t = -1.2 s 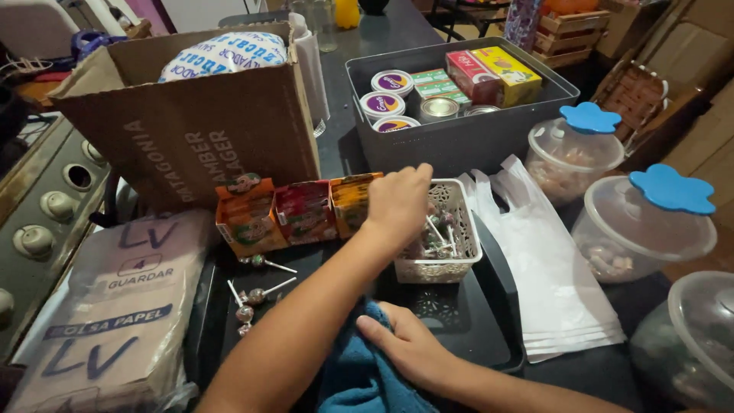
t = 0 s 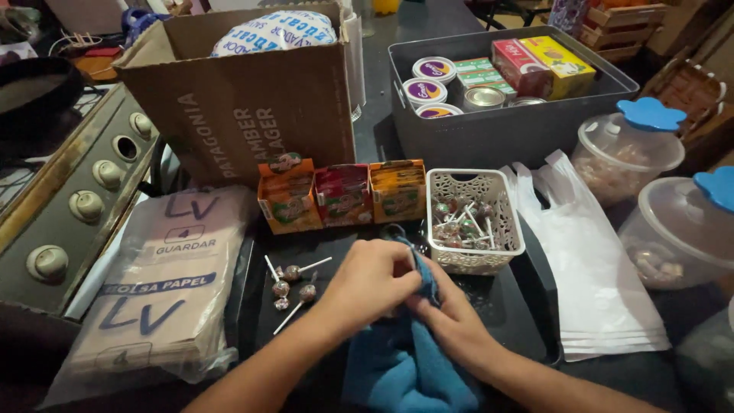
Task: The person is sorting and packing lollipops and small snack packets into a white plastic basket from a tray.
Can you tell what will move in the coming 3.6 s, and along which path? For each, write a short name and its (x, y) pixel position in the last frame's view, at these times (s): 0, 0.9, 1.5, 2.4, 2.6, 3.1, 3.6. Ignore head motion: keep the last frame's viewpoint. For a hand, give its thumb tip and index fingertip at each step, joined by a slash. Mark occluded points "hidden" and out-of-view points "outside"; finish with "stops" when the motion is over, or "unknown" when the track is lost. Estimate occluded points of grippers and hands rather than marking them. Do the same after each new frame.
blue cloth: (407, 356) (402, 342) (401, 345) (399, 340) (400, 337) (409, 340) (413, 361)
green wrapped lollipop: hidden (407, 233) (490, 229) hidden hidden hidden hidden
brown wrapped lollipop: (295, 272) (295, 272) (295, 272) (312, 265) (323, 240) (403, 266) (415, 278)
left hand: (411, 277)/(406, 287) (420, 247)/(401, 230) (463, 239)/(491, 230) (288, 264)/(298, 264) (297, 245)/(305, 244) (427, 277)/(418, 285) (416, 295)/(407, 288)
right hand: (410, 295)/(409, 254) (414, 286)/(400, 285) (408, 296)/(396, 292) (403, 285)/(391, 276) (408, 281)/(400, 276) (425, 290)/(425, 247) (414, 302)/(403, 267)

